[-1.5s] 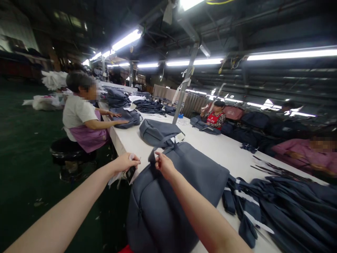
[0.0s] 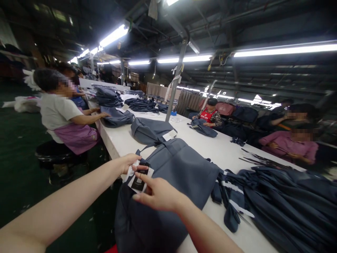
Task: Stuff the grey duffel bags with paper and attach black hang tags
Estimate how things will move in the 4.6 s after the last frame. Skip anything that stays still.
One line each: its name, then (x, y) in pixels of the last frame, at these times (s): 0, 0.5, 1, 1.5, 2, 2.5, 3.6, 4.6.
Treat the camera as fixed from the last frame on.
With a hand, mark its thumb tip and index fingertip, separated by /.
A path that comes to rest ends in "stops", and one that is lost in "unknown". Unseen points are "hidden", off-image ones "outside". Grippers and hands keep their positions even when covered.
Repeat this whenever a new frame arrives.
black and white hang tag set: (141, 180) (147, 176) (153, 181) (157, 184) (155, 186) (157, 185) (158, 186) (140, 180)
grey duffel bag: (168, 190) (167, 195) (166, 201) (165, 201) (165, 200) (165, 200) (166, 199) (172, 190)
crumpled white paper scrap: (129, 172) (133, 175) (135, 190) (120, 187) hidden hidden (128, 197) (89, 236)
left hand: (142, 158)/(142, 158) (139, 166)/(142, 162) (137, 168)/(137, 170) (141, 163)/(137, 168) (141, 172)/(139, 174) (146, 175)/(142, 176) (141, 176)/(138, 176) (112, 199)/(111, 210)
right hand: (136, 197)/(135, 174) (131, 237)/(135, 199) (158, 187)/(163, 180) (159, 186)/(161, 186) (156, 189)/(157, 190) (159, 189)/(159, 190) (160, 189)/(161, 190) (192, 199)/(206, 194)

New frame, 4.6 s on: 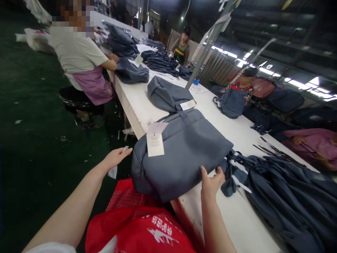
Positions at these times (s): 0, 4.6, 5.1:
grey duffel bag: (182, 155) (211, 97) (211, 97)
grey duffel bag: hidden (215, 158) (221, 164)
crumpled white paper scrap: (114, 169) (152, 150) (248, 204)
left hand: (131, 148)/(129, 156) (168, 152)/(157, 135) (247, 186)/(264, 180)
right hand: (203, 166)/(217, 166) (280, 157)/(276, 152) (307, 170)/(298, 156)

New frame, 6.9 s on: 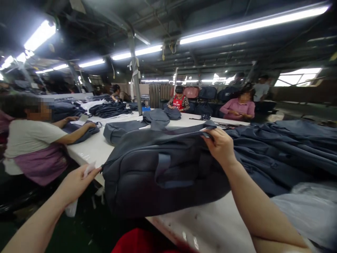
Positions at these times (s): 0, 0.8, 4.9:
grey duffel bag: (166, 172) (164, 182) hidden
right hand: (201, 138)/(198, 134) (175, 180)/(168, 163) (224, 181)/(223, 181)

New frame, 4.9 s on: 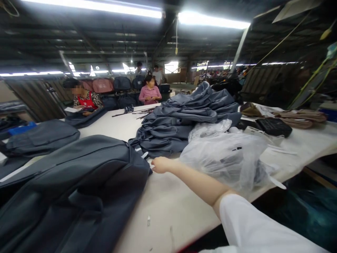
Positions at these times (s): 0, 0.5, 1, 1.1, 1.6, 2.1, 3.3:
folded grey shoulder strap: (146, 160) (151, 161) hidden hidden outside outside outside
right hand: (153, 170)/(153, 170) (151, 158)/(154, 162) unknown

